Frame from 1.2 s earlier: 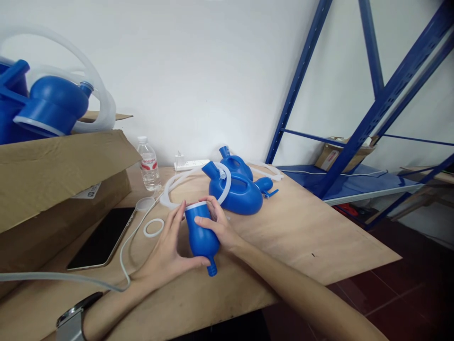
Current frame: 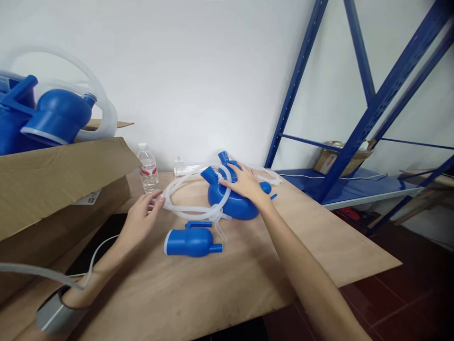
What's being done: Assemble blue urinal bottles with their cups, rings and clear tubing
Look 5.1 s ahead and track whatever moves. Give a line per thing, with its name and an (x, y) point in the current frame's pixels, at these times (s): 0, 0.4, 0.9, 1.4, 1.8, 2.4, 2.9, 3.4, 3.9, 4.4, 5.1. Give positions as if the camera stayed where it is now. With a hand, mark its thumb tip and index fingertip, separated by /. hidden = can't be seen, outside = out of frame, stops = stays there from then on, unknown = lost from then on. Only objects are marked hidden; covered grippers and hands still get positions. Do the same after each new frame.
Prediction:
blue cup with handle and spout: (192, 242) (192, 242) (192, 242) (192, 242) (192, 242) (192, 242) (192, 242) (192, 242) (189, 250) (185, 218) (203, 211)
left hand: (165, 197)/(165, 192) (197, 170)/(199, 167) (209, 182)/(204, 169) (207, 181)/(203, 170) (205, 177)/(203, 171) (194, 173)/(203, 173) (196, 174)/(202, 175) (192, 172)/(192, 174) (176, 265)/(188, 236) (180, 209)/(173, 200) unknown
right hand: (220, 181)/(225, 166) (224, 183)/(227, 167) (224, 184)/(223, 169) (222, 185)/(222, 170) (223, 184)/(223, 170) (220, 185)/(221, 171) (222, 187)/(222, 171) (228, 182)/(226, 172) (231, 175)/(227, 168) (209, 208)/(202, 191) (211, 219)/(204, 198)

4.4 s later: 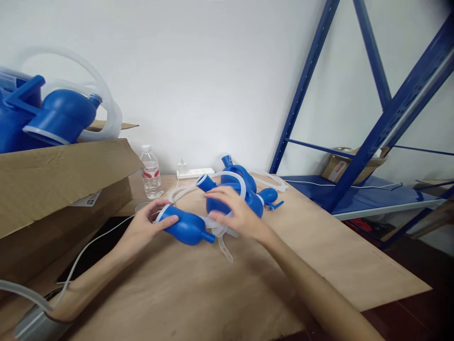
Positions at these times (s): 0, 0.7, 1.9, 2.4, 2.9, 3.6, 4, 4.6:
blue cup with handle and spout: (184, 226) (203, 220) (202, 232) (206, 239) (204, 239) (206, 240) (201, 240) (197, 246)
translucent round lid with strap: (143, 207) hidden hidden (183, 231) (178, 231) (177, 232) (177, 243) (176, 246)
right hand: (211, 215)/(204, 196) (213, 228)/(205, 204) (216, 210)/(194, 229) (212, 215)/(203, 225) (211, 215)/(202, 236) (225, 207)/(196, 223) (189, 251)/(190, 226) (194, 250)/(187, 227)

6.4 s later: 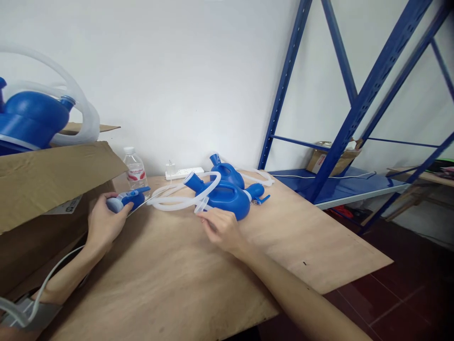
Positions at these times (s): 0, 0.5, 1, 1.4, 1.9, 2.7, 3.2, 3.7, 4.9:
blue urinal bottle: (225, 200) (225, 200) (220, 201) (225, 204) (225, 209) (225, 210) (225, 209) (228, 214) (227, 215)
clear tubing with cap: (186, 194) (181, 190) (178, 173) (172, 174) (186, 180) (181, 186) (168, 188) (163, 189) (159, 191)
translucent round lid with strap: (113, 204) hidden hidden hidden (108, 216) stops
left hand: (131, 201)/(120, 196) (141, 207)/(142, 192) (184, 183)/(177, 161) (178, 181)/(174, 168) (194, 189)/(194, 179) (203, 195)/(198, 172) (202, 178)/(210, 178) (209, 188)/(205, 189) (204, 186)/(201, 190)
right hand: (205, 218)/(195, 218) (211, 207)/(198, 205) (206, 193)/(210, 171) (229, 196)/(228, 183) (229, 201)/(229, 185) (229, 200)/(228, 186) (231, 198)/(229, 185) (232, 195)/(231, 190) (205, 191)/(214, 190)

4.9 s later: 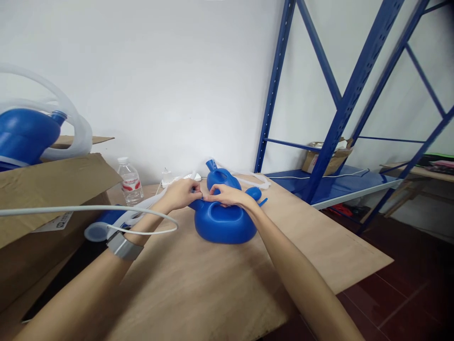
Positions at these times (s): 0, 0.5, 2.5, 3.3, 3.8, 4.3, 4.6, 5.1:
blue cup with handle and spout: (108, 222) (108, 222) (117, 215) (107, 200) (122, 212) (121, 257) (156, 284) (172, 294)
blue urinal bottle: (224, 222) (227, 221) (265, 215) stops
clear tubing with cap: (152, 201) (155, 202) (184, 208) (181, 215) (192, 202) (198, 200) (200, 200) (204, 219)
translucent round lid with strap: (96, 232) (96, 232) hidden (92, 210) (111, 222) (134, 236) (151, 246) (163, 255)
left hand: (200, 193)/(197, 197) (201, 193)/(197, 198) (131, 210)/(120, 207) (111, 202)/(96, 195) (114, 206)/(126, 199) (131, 224)/(157, 210) (164, 250)/(178, 231) (176, 259)/(187, 239)
right hand: (201, 198)/(210, 196) (204, 198)/(206, 199) (184, 185)/(194, 179) (171, 230)/(151, 227) (190, 202)/(181, 197) unknown

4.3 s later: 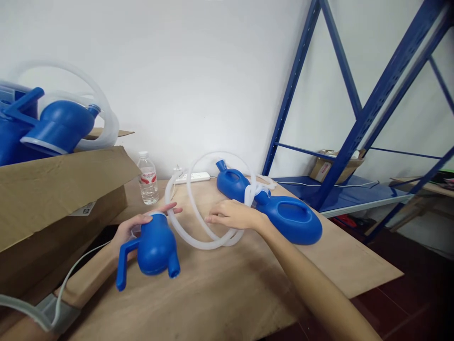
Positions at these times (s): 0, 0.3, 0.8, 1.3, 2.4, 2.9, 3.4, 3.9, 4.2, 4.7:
blue cup with handle and spout: (155, 245) (188, 273) (202, 283) (164, 212) (174, 222) (179, 226) (179, 227) (175, 221) (175, 226) (176, 228)
clear tubing with cap: (216, 199) (217, 198) (222, 217) (240, 205) (236, 198) (235, 200) (234, 207) stops
translucent round lid with strap: (163, 229) (176, 238) (187, 248) (138, 218) (150, 219) (152, 227) (155, 224) (151, 228) (152, 231) (153, 224)
left hand: (154, 216)/(175, 205) (184, 243)/(195, 227) (194, 253)/(203, 235) (150, 204)/(158, 201) (174, 220)/(164, 210) (178, 229)/(166, 214) (175, 224)/(170, 211) (157, 205)/(163, 209) (158, 204)/(166, 213) (171, 214)/(169, 212)

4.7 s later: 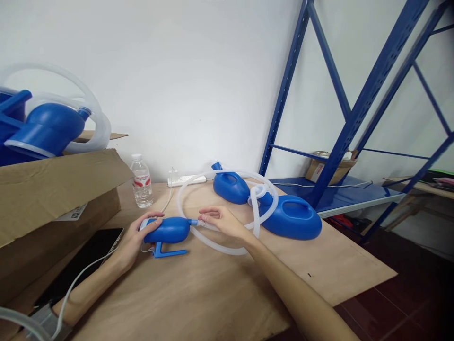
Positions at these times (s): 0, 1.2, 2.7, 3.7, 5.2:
blue cup with handle and spout: (167, 231) (173, 240) (174, 235) (165, 251) (166, 211)
clear tubing with cap: (228, 210) (232, 209) (247, 202) (248, 199) (226, 211)
translucent round lid with strap: (144, 227) (149, 241) hidden (142, 266) hidden
left hand: (163, 217)/(162, 215) (170, 238)/(166, 229) (174, 235)/(178, 224) (199, 221)/(191, 232) (168, 215)/(168, 200)
right hand: (198, 220)/(197, 213) (194, 220)/(196, 224) (194, 228)/(190, 221) (191, 238)/(194, 227) (256, 219)/(252, 199)

